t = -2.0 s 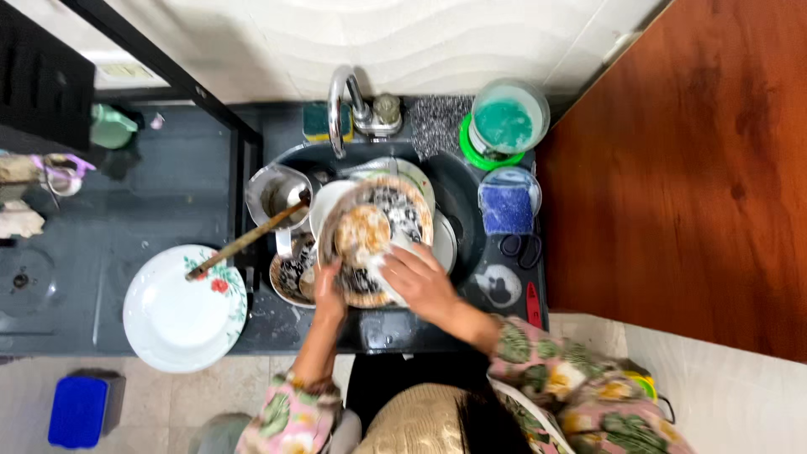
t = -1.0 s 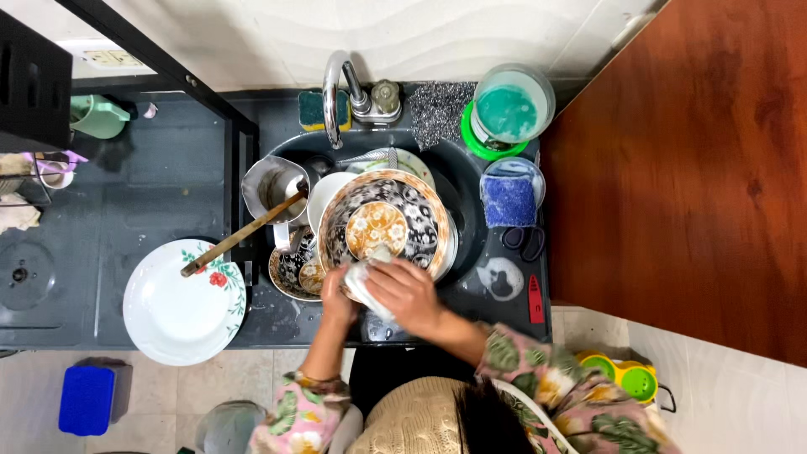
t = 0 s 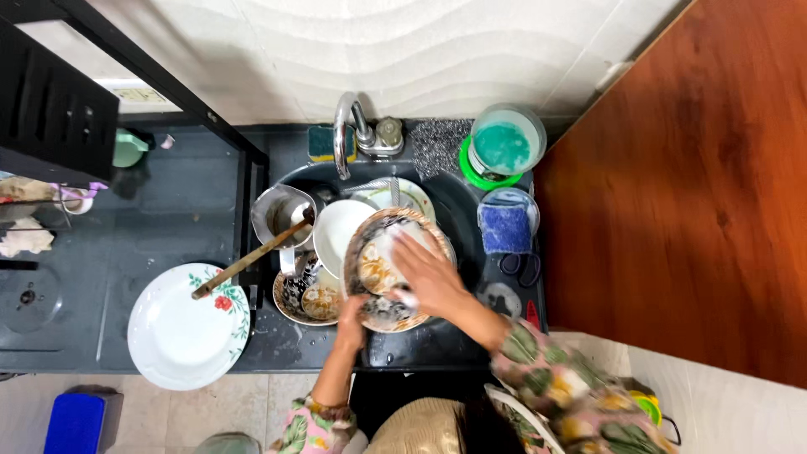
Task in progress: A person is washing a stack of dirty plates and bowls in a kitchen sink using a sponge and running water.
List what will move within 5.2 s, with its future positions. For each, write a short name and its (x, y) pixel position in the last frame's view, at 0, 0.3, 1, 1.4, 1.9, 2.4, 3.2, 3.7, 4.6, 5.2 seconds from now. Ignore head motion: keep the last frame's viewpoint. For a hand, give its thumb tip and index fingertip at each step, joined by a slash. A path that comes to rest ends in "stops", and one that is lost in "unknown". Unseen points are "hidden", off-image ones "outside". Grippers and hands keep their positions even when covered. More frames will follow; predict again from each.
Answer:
black and orange floral bowl: (397, 269) (379, 276) (374, 255) (386, 270) (374, 271) (374, 281) (373, 261) (367, 296) (335, 280) (352, 278)
white soapy sponge cloth: (407, 256) (399, 291) (402, 288) (446, 253) (425, 257) (366, 280) (388, 322) (385, 279) (360, 338) hidden
left hand: (367, 285)/(361, 274) (357, 306)/(337, 263) (336, 251)/(340, 229) (331, 255)/(345, 253) (331, 275)/(346, 266) (344, 279)/(356, 269) (313, 284)/(328, 270) (330, 298)/(349, 294) (282, 295)/(300, 290) (325, 309)/(331, 322)
right hand: (385, 302)/(386, 263) (382, 311)/(376, 280) (378, 296)/(385, 272) (414, 244)/(421, 247) (421, 242)/(396, 220) (354, 280)/(349, 276) (373, 336)/(365, 334) (371, 291)/(355, 256) (353, 360)/(345, 341) (397, 253)/(379, 256)

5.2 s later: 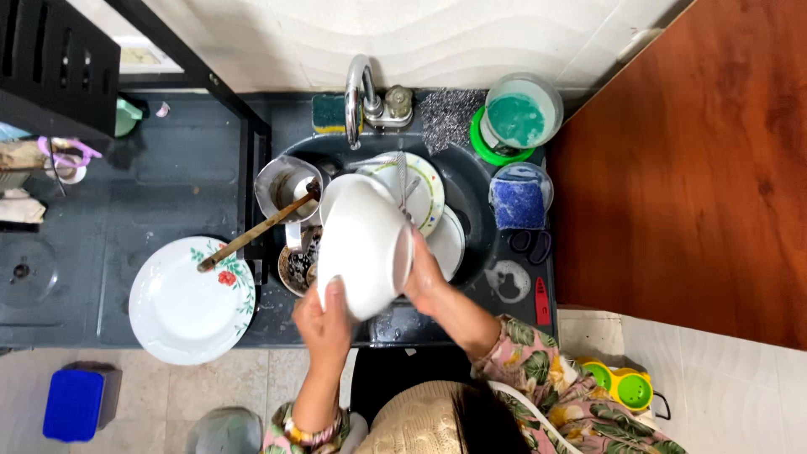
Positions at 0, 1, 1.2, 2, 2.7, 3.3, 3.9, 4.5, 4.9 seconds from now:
black and orange floral bowl: (363, 248) (263, 319) (225, 326) (183, 313) stops
plain white bowl: (340, 189) (340, 189) (340, 189) (340, 189) (355, 217) (347, 264) (376, 237) (366, 242) (359, 240)
white soapy sponge cloth: hidden (333, 324) (291, 310) (251, 308) (353, 255) (374, 271) (379, 268) (397, 273) (395, 266)
left hand: (337, 280)/(343, 293) (287, 386)/(299, 348) (237, 387)/(260, 346) (229, 338)/(234, 322) (296, 307)/(299, 302) (302, 281)/(322, 279) (338, 256)/(358, 247) (329, 249)/(340, 243) (323, 248)/(337, 242)
right hand: (411, 223)/(390, 227) (311, 315)/(293, 300) (273, 311)/(271, 309) (226, 298)/(244, 284) (356, 262)/(342, 244) (357, 278)/(358, 257) (377, 273)/(371, 274) (387, 281)/(380, 277) (378, 269)/(380, 271)

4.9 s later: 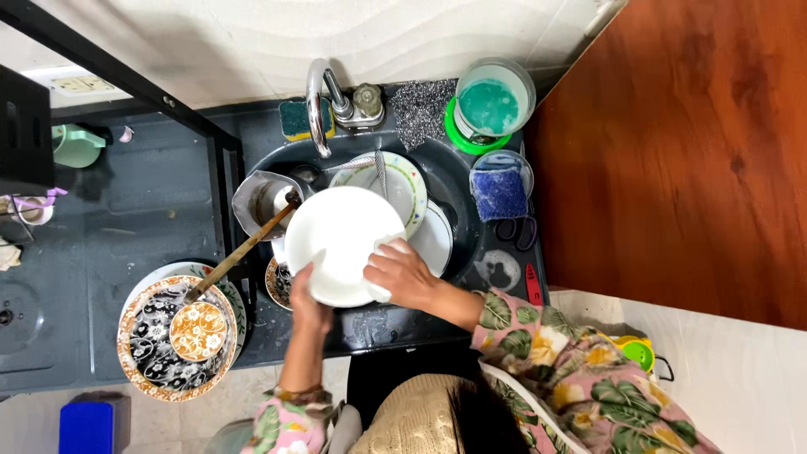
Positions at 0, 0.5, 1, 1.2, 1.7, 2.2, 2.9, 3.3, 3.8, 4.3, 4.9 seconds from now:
plain white bowl: (344, 246) (350, 255) (366, 235) (366, 239) (366, 245) (379, 246) (373, 245) (377, 247) (383, 247) (361, 231) (353, 246)
white soapy sponge cloth: (382, 269) (382, 270) (373, 265) (375, 272) (391, 253) (367, 240) (436, 229) (404, 224) (384, 232) (408, 267) (375, 240)
left hand: (308, 259)/(322, 250) (314, 266)/(313, 258) (339, 251)/(326, 238) (333, 260)/(338, 253) (331, 251)/(321, 240) (336, 255)/(332, 244) (311, 247)/(333, 241) (341, 253)/(354, 246) (356, 251)/(367, 246) (299, 249)/(312, 228) (306, 265)/(317, 251)
right hand: (366, 274)/(368, 275) (371, 284)/(366, 282) (365, 279)/(358, 271) (367, 292)/(361, 280) (377, 272)/(374, 243) (348, 299)/(350, 245) (406, 223)/(411, 219) (381, 220)/(381, 194) (372, 227)/(370, 203) (378, 294)/(383, 284) (350, 284)/(346, 246)

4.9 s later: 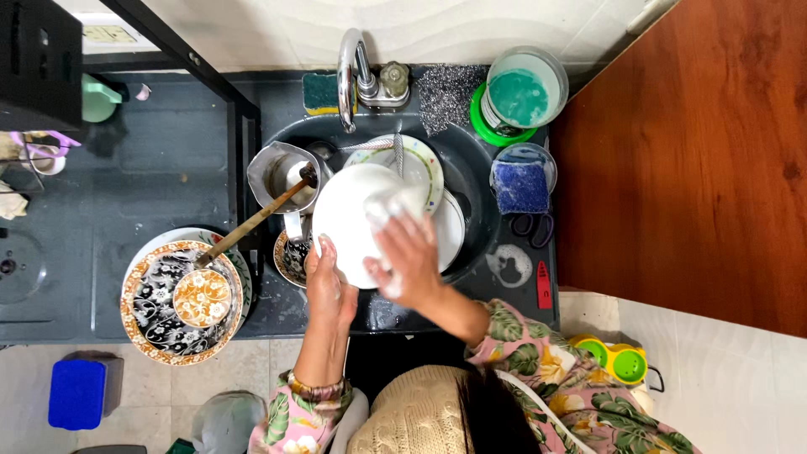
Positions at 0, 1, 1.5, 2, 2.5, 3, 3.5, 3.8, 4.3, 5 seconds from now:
plain white bowl: (369, 226) (375, 229) (357, 256) (252, 309) (198, 297) (202, 294) (194, 298) stops
black and orange floral bowl: (291, 256) (291, 256) (291, 256) (291, 256) (291, 256) (291, 256) (291, 256) (312, 252) (320, 264) (351, 287)
white soapy sponge cloth: (396, 221) (394, 273) (353, 297) (323, 314) (260, 301) (248, 298) (327, 269) (341, 277) (350, 264) (385, 325)
left hand: (321, 240)/(333, 228) (372, 270)/(377, 254) (369, 315)/(380, 300) (262, 371)/(274, 339) (210, 346)/(215, 320) (230, 329)/(223, 306) (244, 311)/(228, 295) (246, 312)/(229, 295) (250, 316)/(237, 302) (271, 277)/(324, 271)
right hand: (366, 263)/(366, 225) (394, 204)/(378, 216) (401, 267)/(391, 238) (284, 296)/(284, 293) (215, 291)/(239, 272) (213, 292)/(237, 279) (333, 283)/(315, 264) (362, 288)/(333, 276) (342, 290)/(337, 269) (377, 340)/(373, 338)

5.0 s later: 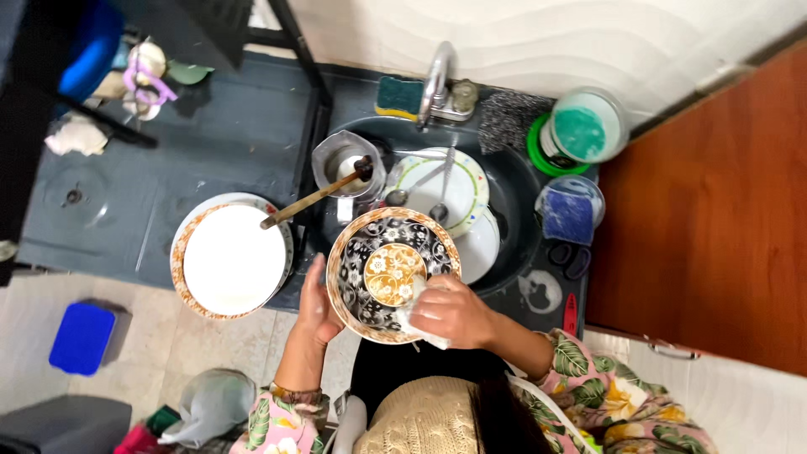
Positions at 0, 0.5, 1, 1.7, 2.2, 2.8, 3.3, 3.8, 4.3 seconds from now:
black and orange floral bowl: (393, 275) (432, 236) (427, 229) (430, 185) (434, 180) (422, 144) (423, 179) (421, 181) (424, 209)
white soapy sponge cloth: (420, 318) (425, 287) (463, 213) hidden hidden hidden hidden (466, 111) (434, 206)
left hand: (319, 252)/(363, 259) (377, 237)/(396, 231) (371, 221)/(392, 226) (380, 195)/(401, 208) (388, 193)/(404, 199) (397, 183)/(386, 152) (376, 199)/(374, 201) (374, 187)/(381, 200) (367, 226)/(380, 228)
right hand: (410, 330)/(406, 327) (427, 284)/(420, 275) (437, 211)/(461, 212) (460, 109)/(462, 92) (458, 110)/(462, 92) (459, 105)/(462, 89) (456, 113)/(463, 89) (461, 95)/(480, 81) (426, 212)/(421, 189)

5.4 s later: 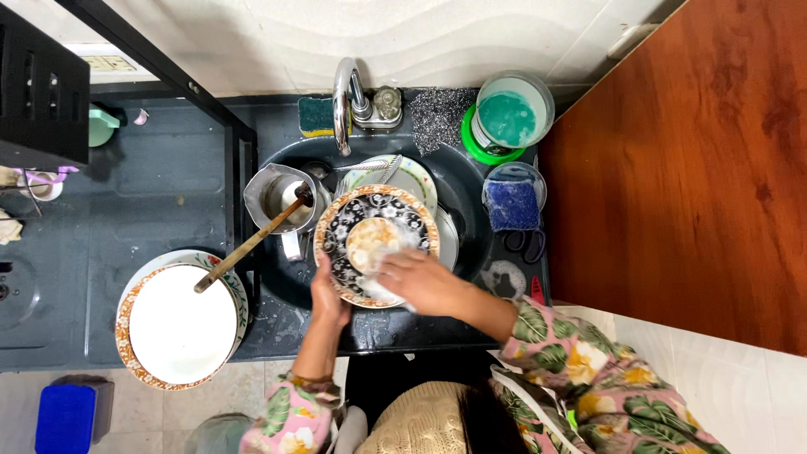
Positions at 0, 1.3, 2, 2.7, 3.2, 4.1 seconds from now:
black and orange floral bowl: (376, 246) (372, 234) (388, 230) (375, 232) (384, 235) (391, 238)
white soapy sponge cloth: (391, 271) (390, 263) (385, 269) (401, 209) (380, 223) (384, 220)
left hand: (318, 249)/(343, 241) (325, 240)/(340, 231) (343, 243)/(358, 230) (326, 252)/(342, 235) (332, 255)/(352, 240) (332, 248)/(358, 234)
right hand: (398, 297)/(378, 279) (395, 273)/(383, 275) (381, 273)/(371, 269) (386, 266)/(394, 219) (375, 264)/(380, 224) (370, 267)/(368, 223)

